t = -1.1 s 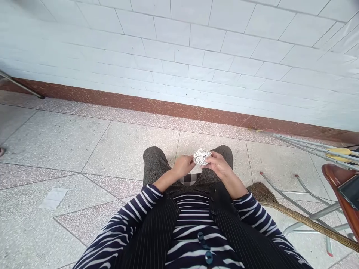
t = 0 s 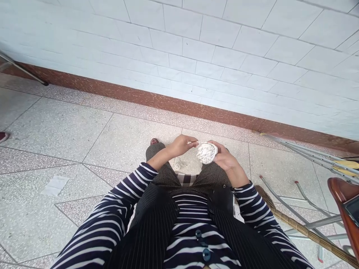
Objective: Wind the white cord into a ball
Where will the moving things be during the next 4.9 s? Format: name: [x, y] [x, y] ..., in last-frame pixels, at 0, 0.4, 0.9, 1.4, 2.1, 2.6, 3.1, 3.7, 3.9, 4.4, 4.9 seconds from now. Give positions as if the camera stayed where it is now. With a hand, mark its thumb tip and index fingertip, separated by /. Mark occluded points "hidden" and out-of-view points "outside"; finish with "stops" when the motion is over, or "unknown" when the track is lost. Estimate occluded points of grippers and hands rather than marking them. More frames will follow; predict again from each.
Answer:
ball of white cord: [206, 153] [218, 130] [208, 153] [233, 131] [242, 135] [256, 131] [334, 131] [214, 131] [242, 120] [282, 114] [257, 118]
left hand: [198, 144]/[196, 149] [199, 156]/[195, 162] [196, 152]/[195, 157] [190, 153]/[187, 159] [183, 144]/[186, 145] [173, 142]/[179, 140] [160, 132]/[164, 132] [212, 141]/[211, 146] [194, 147]/[192, 153] [179, 143]/[177, 149] [169, 142]/[172, 135]
right hand: [210, 158]/[208, 146] [213, 138]/[220, 130] [211, 159]/[208, 146] [232, 138]/[232, 128] [243, 144]/[247, 127] [257, 141]/[264, 125] [332, 137]/outside [216, 136]/[215, 126] [242, 127]/[245, 115] [281, 124]/[293, 109] [257, 127]/[265, 109]

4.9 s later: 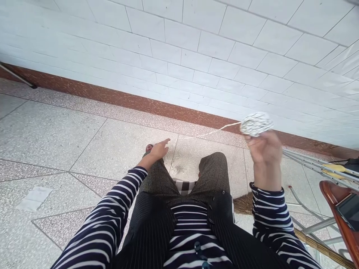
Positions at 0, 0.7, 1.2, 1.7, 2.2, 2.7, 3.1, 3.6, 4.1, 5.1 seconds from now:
ball of white cord: [256, 124] [212, 139] [196, 163] [209, 145] [211, 141] [196, 164] [198, 159] [200, 157] [205, 155] [202, 154]
left hand: [168, 148]/[170, 141] [198, 166]/[195, 170] [192, 152]/[188, 158] [196, 168]/[194, 172] [192, 172]/[186, 178] [193, 155]/[193, 159] [192, 151]/[194, 153] [189, 140]/[192, 141] [200, 149]/[202, 147] [195, 158]/[194, 162]
right hand: [257, 132]/[263, 116] [209, 145]/[213, 135] [197, 169]/[195, 158] [206, 150]/[210, 141] [213, 142]/[214, 139] [198, 168]/[196, 160] [202, 165]/[199, 150] [204, 163]/[200, 141] [208, 161]/[203, 142] [199, 159]/[199, 149]

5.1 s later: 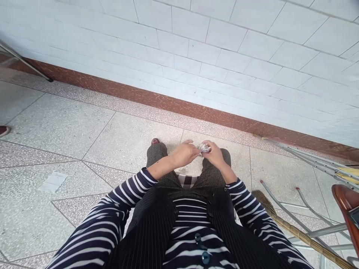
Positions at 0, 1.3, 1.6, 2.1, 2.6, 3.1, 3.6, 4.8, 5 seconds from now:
ball of white cord: [204, 149] [198, 159] [201, 161] [227, 146] [256, 129] [262, 126] [308, 127] [278, 122] [316, 125]
left hand: [198, 152]/[196, 157] [199, 153]/[196, 156] [197, 149]/[196, 152] [190, 148]/[191, 151] [190, 148]/[188, 153] [182, 145]/[182, 148] [157, 131]/[158, 134] [216, 151]/[216, 151] [199, 147]/[199, 152]
right hand: [202, 153]/[202, 144] [200, 165]/[199, 154] [203, 167]/[201, 147] [226, 155]/[225, 136] [255, 134]/[255, 127] [261, 133]/[265, 122] [299, 133]/[323, 127] [276, 133]/[284, 117] [302, 132]/[316, 118]

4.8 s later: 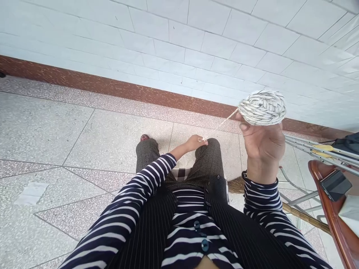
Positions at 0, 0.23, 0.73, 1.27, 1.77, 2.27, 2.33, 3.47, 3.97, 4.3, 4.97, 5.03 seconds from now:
ball of white cord: [263, 108] [296, 109] [226, 115] [247, 107] [214, 118] [208, 123] [204, 128] [199, 140] [207, 138] [213, 129] [191, 148] [191, 148]
left hand: [206, 143]/[207, 143] [189, 140]/[189, 145] [198, 138]/[199, 128] [189, 147]/[188, 151] [192, 132]/[192, 121] [198, 151]/[194, 157] [198, 149]/[194, 153] [191, 142]/[186, 148] [191, 141]/[189, 146] [193, 149]/[195, 149] [188, 140]/[188, 145] [188, 139]/[189, 143]
right hand: [260, 119]/[267, 102] [284, 117]/[296, 102] [224, 123]/[230, 106] [245, 114]/[250, 104] [214, 126]/[216, 108] [205, 130]/[209, 119] [200, 134]/[204, 123] [198, 144]/[198, 136] [209, 144]/[211, 133] [211, 129]/[219, 126] [194, 154]/[193, 144] [194, 154]/[193, 145]

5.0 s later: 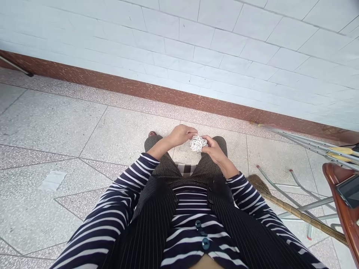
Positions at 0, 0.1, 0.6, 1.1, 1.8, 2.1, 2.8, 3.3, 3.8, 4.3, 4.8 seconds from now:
ball of white cord: [198, 143] [198, 143] [208, 129] [194, 148] [208, 131] [213, 124] [248, 105] [213, 115] [216, 117] [221, 114] [230, 112]
left hand: [195, 135]/[195, 140] [195, 135]/[196, 139] [193, 145]/[189, 150] [196, 139]/[193, 144] [192, 137]/[193, 143] [191, 144]/[192, 144] [177, 138]/[177, 141] [200, 126]/[202, 119] [203, 122]/[203, 123] [209, 131]/[208, 134] [187, 137]/[187, 139]
right hand: [200, 149]/[200, 140] [200, 149]/[200, 140] [209, 131]/[211, 121] [197, 150]/[195, 142] [212, 134]/[210, 125] [216, 127]/[215, 120] [252, 109]/[252, 100] [217, 117]/[218, 107] [220, 119]/[219, 110] [225, 116]/[225, 107] [236, 114]/[232, 106]

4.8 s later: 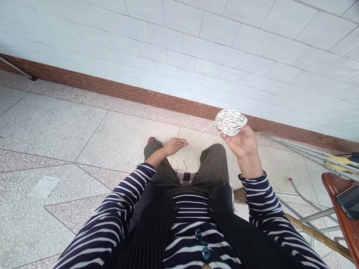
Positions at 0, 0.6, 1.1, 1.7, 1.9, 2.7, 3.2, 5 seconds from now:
ball of white cord: [231, 122] [250, 112] [211, 122] [211, 126] [200, 141] [204, 142] [220, 131] [196, 155]
left hand: [188, 145]/[188, 147] [184, 147]/[181, 152] [206, 129]/[206, 134] [195, 150]/[191, 158] [194, 141]/[191, 146] [189, 143]/[188, 149] [189, 142]/[189, 145] unknown
right hand: [237, 125]/[234, 117] [252, 115]/[250, 105] [215, 126]/[215, 118] [207, 131]/[215, 122] [198, 146]/[201, 136] [208, 146]/[206, 133] [223, 137]/[219, 119] [198, 160]/[194, 149]

